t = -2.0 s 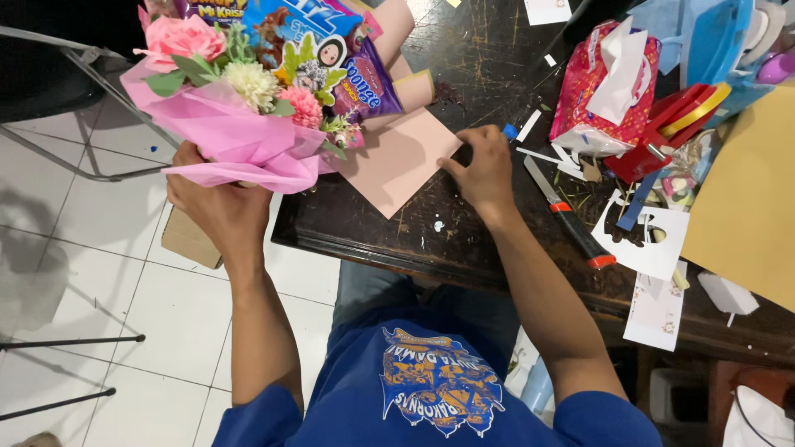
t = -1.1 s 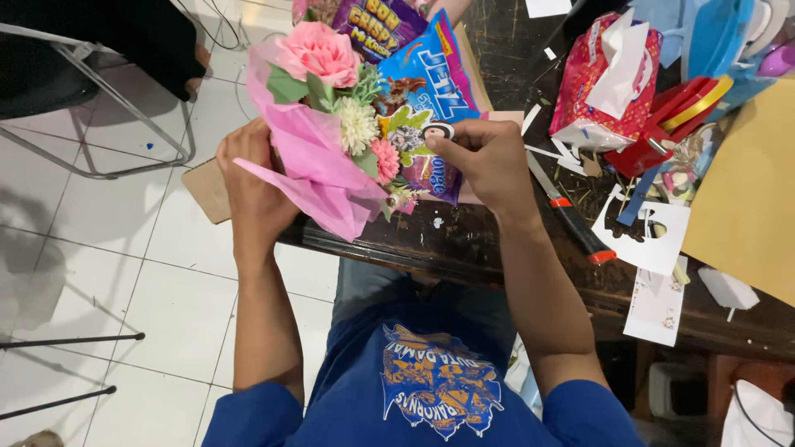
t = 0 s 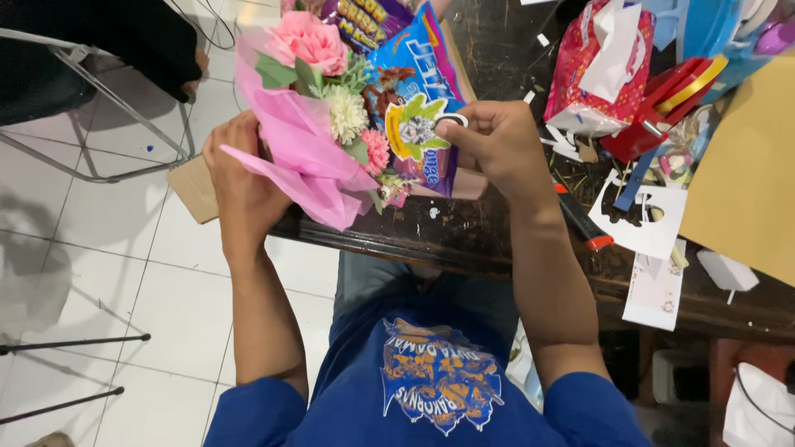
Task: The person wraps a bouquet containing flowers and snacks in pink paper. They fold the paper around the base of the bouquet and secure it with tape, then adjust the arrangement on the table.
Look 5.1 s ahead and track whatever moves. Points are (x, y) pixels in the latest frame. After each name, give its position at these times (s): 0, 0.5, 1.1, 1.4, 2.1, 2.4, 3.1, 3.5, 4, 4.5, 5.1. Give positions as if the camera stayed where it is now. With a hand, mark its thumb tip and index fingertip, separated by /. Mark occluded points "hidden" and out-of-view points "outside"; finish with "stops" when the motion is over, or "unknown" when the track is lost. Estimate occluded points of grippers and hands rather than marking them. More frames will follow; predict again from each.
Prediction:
flower and snack bouquet: (342, 122) (344, 120) (340, 119) (330, 115) (253, 96) (254, 106) (356, 46) (386, 44) (359, 26) (364, 35) (406, 48)
pink wrapping paper sheet: (389, 152) (389, 152) (389, 152) (389, 152) (389, 152) (390, 158) (563, 106) (561, 161) (517, 202) (464, 226) (411, 177)
left hand: (305, 169)/(270, 126) (302, 165)/(269, 127) (305, 171)/(268, 131) (297, 169)/(255, 133) (249, 163)/(192, 147) (235, 165)/(189, 158) (362, 110)/(297, 81) (385, 103)/(329, 66) (363, 91)/(320, 91) (362, 91)/(317, 73) (408, 119)/(351, 81)
right hand: (430, 134)/(436, 137) (441, 139)/(445, 140) (430, 140)/(436, 138) (443, 126)/(447, 126) (421, 168)/(459, 134) (436, 149)/(452, 138) (625, 180)/(626, 166) (639, 226)/(639, 212) (602, 233)/(599, 218) (563, 235)/(545, 211) (481, 152)/(486, 141)

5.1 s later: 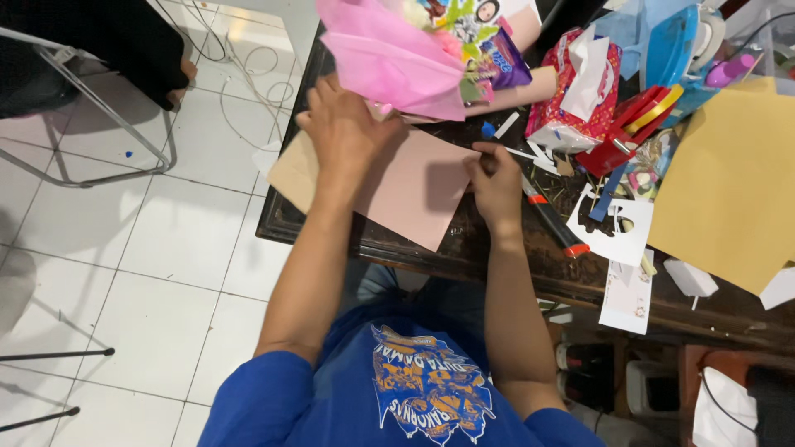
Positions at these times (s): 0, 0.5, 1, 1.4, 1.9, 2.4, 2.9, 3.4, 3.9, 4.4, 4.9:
flower and snack bouquet: (404, 62) (410, 74) (388, 60) (397, 80) (415, 79) stops
pink wrapping paper sheet: (404, 184) (406, 188) (388, 191) (399, 195) (409, 196) (416, 190) (425, 185) (422, 184) (427, 188) (434, 189) (434, 185)
left hand: (402, 129)/(349, 91) (413, 139)/(352, 104) (390, 158)/(333, 120) (408, 162)/(350, 133) (338, 166)/(294, 135) (365, 131)/(357, 134) (380, 141)/(370, 138) (379, 140)/(376, 133) (387, 145)/(377, 147) (394, 149)/(383, 144) (404, 145)/(391, 130)
right hand: (469, 164)/(474, 155) (463, 178)/(478, 159) (441, 170)/(456, 150) (439, 170)/(451, 158) (431, 161)/(438, 158) (427, 142)/(430, 143) (435, 138)/(440, 140) (427, 133)/(432, 134) (436, 137)/(440, 140) (442, 142)/(445, 145) (442, 137)/(446, 128)

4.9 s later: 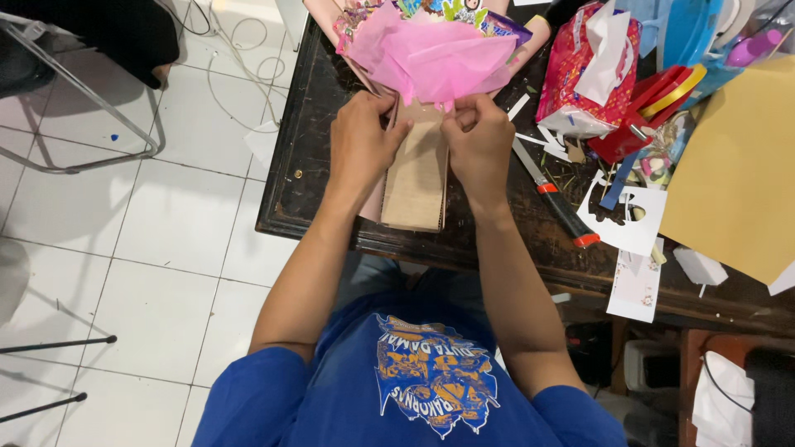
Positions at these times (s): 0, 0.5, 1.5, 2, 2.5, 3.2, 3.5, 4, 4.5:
left hand: (409, 134)/(395, 118) (410, 130)/(406, 123) (430, 130)/(420, 108) (443, 133)/(435, 116) (441, 133)/(442, 117) (444, 134)/(450, 119) stops
right hand: (449, 124)/(453, 115) (445, 121)/(444, 111) (442, 125)/(442, 102) (445, 124)/(445, 112) (446, 134)/(445, 121) (448, 132)/(451, 122) (470, 111)/(485, 82) (482, 46)/(487, 57) (459, 79)/(463, 86)

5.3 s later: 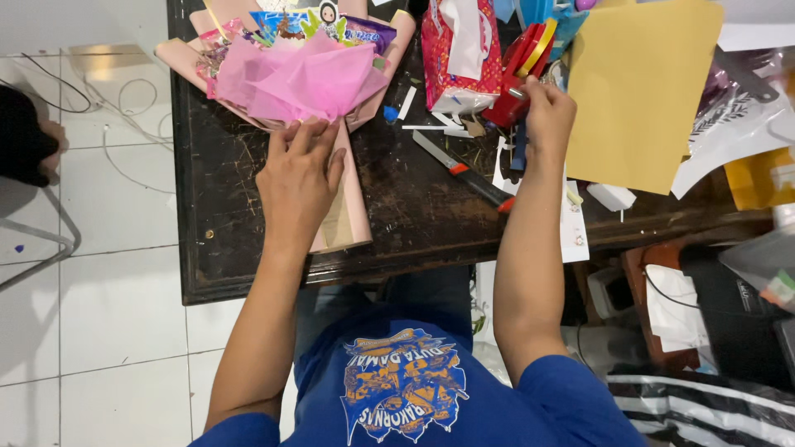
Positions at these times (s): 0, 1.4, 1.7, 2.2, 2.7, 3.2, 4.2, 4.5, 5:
piece of clear tape: (518, 92) (333, 120) (330, 119) (326, 119) (325, 121) (324, 123) hidden hidden hidden
left hand: (342, 156)/(336, 131) (344, 161)/(333, 131) (342, 164)/(326, 119) (341, 163)/(321, 120) (328, 135)/(305, 122) (321, 133)/(298, 126) (310, 130)/(292, 126) (329, 150)/(317, 137) (297, 152)/(303, 129)
right hand: (531, 80)/(519, 93) (341, 131)/(330, 100) (341, 130)/(331, 97) (332, 124)/(369, 98) (331, 122)/(366, 99) (328, 121)/(362, 101) (324, 115)/(349, 108) (481, 97)/(486, 106) (528, 76)/(529, 75)

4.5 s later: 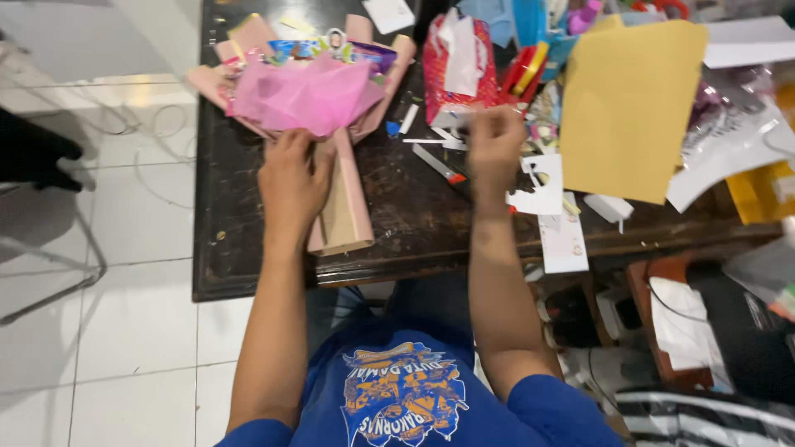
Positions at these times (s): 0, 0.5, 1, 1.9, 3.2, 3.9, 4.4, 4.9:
piece of clear tape: hidden (511, 106) (514, 108) (513, 115) (323, 163) (321, 168) (325, 162) (330, 154)
left hand: (332, 159)/(321, 147) (303, 160)/(309, 140) (314, 161)/(313, 147) (312, 160)/(311, 147) (314, 167)/(322, 153) (326, 174)/(325, 175) (320, 170)/(318, 173) (316, 169)/(317, 157)
right hand: (475, 112)/(480, 121) (520, 93)/(521, 93) (514, 105)/(503, 125) (513, 130)/(517, 139) (326, 179)/(339, 184) (327, 182)/(339, 185) (339, 174)/(341, 172) (343, 167)/(341, 165)

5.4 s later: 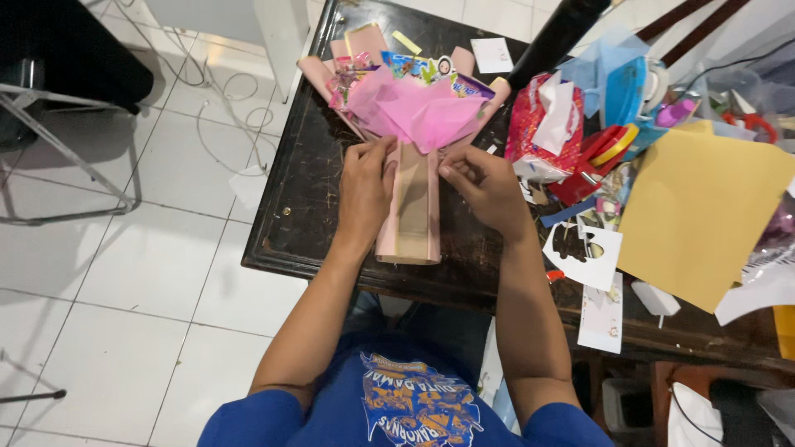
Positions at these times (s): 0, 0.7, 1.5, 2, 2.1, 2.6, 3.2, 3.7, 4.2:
piece of clear tape: (436, 168) (397, 141) (398, 144) (405, 146) (406, 145) hidden hidden hidden hidden
left hand: (395, 174)/(397, 145) (398, 170)/(388, 145) (397, 171)/(391, 151) (401, 170)/(396, 150) (400, 170)/(396, 150) (411, 171)/(412, 151) (428, 175)/(415, 152) (428, 181)/(414, 153) (429, 184)/(418, 156)
right hand: (444, 180)/(442, 177) (405, 151)/(410, 150) (410, 157)/(400, 124) (416, 153)/(424, 134) (415, 152)/(424, 131) (418, 151)/(449, 134) (443, 168)/(446, 164) (448, 172)/(439, 154) (449, 172)/(438, 155)

